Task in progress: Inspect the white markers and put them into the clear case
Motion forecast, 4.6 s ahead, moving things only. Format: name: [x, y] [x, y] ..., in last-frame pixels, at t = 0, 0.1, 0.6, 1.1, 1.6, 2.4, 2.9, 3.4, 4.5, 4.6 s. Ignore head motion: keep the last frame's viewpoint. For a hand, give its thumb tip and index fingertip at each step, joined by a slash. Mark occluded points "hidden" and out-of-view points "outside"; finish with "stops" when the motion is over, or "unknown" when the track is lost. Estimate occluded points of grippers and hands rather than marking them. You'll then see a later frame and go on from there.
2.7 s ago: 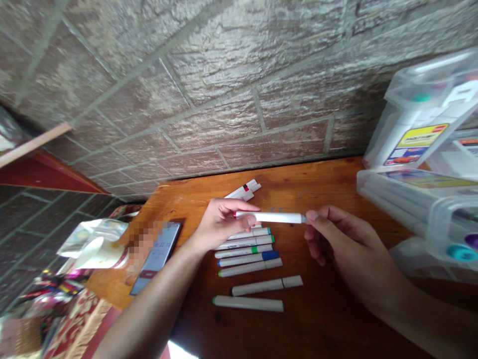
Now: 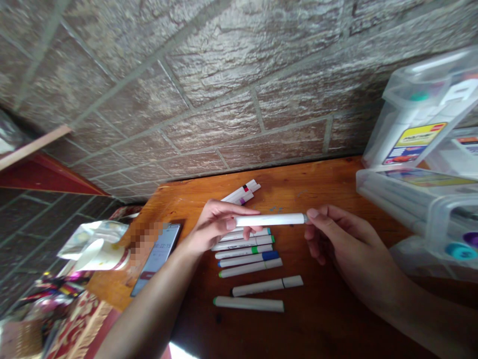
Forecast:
left hand: [238, 225]/[258, 213] [237, 225]/[259, 213] [235, 225]/[260, 212] [243, 216]/[256, 206] [255, 218]/[261, 210] [257, 220]/[262, 211] [250, 216]/[260, 209] [246, 215]/[259, 207] [238, 210]/[258, 204] [238, 210]/[258, 205]

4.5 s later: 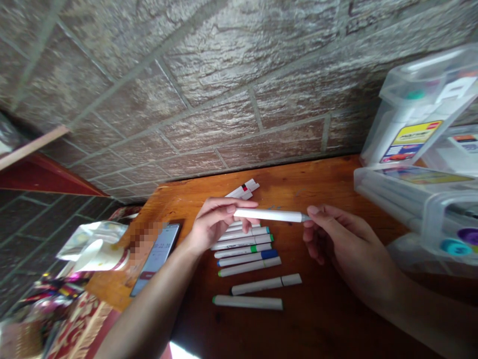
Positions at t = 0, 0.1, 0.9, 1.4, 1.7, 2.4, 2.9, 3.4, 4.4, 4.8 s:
left hand: [237, 209]/[256, 203] [237, 209]/[256, 204] [239, 204]/[257, 203] [243, 203]/[257, 203] [245, 208]/[257, 206] [257, 219]/[259, 210] [255, 216]/[260, 211] [255, 217]/[260, 211] [256, 227]/[259, 211] [255, 219]/[260, 211]
right hand: [302, 209]/[308, 229] [302, 208]/[308, 229] [294, 216]/[294, 217] [292, 217]/[292, 223] [291, 218]/[294, 224] [291, 220]/[293, 225] stops

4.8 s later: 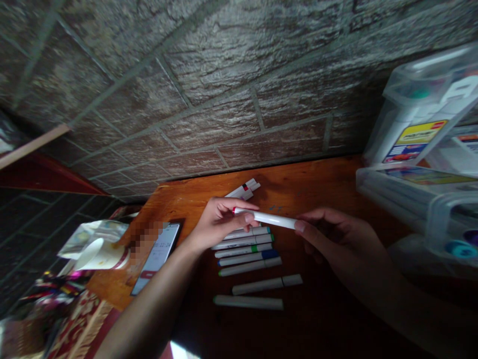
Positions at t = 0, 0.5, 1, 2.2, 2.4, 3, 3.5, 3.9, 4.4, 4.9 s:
left hand: [256, 219]/[261, 210] [256, 216]/[260, 213] [253, 218]/[259, 213] [259, 227]/[261, 214] [258, 223]/[261, 216] [258, 224]/[261, 217] [257, 224]/[262, 216] [256, 225]/[263, 216] [252, 225]/[263, 215] [247, 228]/[262, 216]

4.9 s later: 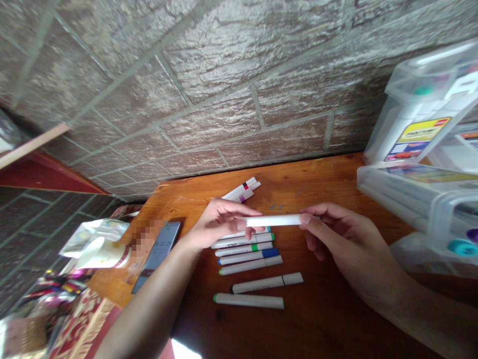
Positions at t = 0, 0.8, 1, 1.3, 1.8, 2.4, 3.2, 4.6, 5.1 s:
left hand: [248, 227]/[262, 215] [244, 230]/[263, 215] [243, 230]/[262, 215] [241, 230]/[262, 214] [239, 231]/[262, 214] [243, 213]/[263, 204] [253, 215]/[264, 210] [260, 223]/[264, 217] [258, 221]/[264, 215]
right hand: [297, 213]/[299, 220] [298, 213]/[301, 221] [299, 213]/[301, 221] [299, 214]/[301, 221] [299, 213]/[301, 221] [292, 221]/[294, 214] [292, 219]/[294, 220] [290, 223]/[292, 224] [289, 222]/[292, 225]

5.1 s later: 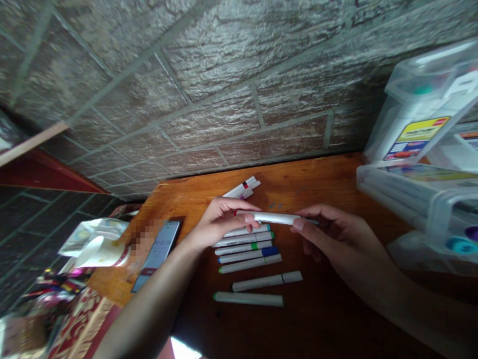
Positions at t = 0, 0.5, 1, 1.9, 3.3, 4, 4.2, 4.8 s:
left hand: [258, 220]/[264, 214] [258, 220]/[265, 213] [260, 220]/[266, 214] [260, 221]/[266, 215] [252, 221]/[266, 212] [249, 222]/[266, 212] stops
right hand: [289, 221]/[292, 223] [292, 217]/[294, 219] [292, 216]/[295, 218] [295, 213]/[296, 217] [298, 208]/[300, 219] stops

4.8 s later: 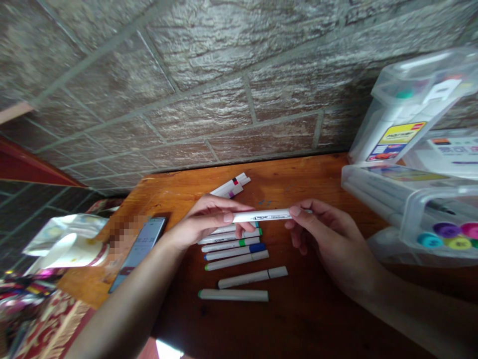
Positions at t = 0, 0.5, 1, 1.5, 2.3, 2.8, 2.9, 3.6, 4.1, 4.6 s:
left hand: [236, 220]/[256, 210] [236, 221]/[255, 211] [235, 223]/[255, 211] [237, 217]/[253, 209] [250, 219]/[254, 215] [254, 221]/[254, 218] [254, 221]/[254, 218] [251, 219]/[254, 216] stops
right hand: [286, 206]/[290, 217] [288, 205]/[291, 219] [286, 205]/[290, 218] [285, 206]/[290, 222] [284, 207]/[290, 225] stops

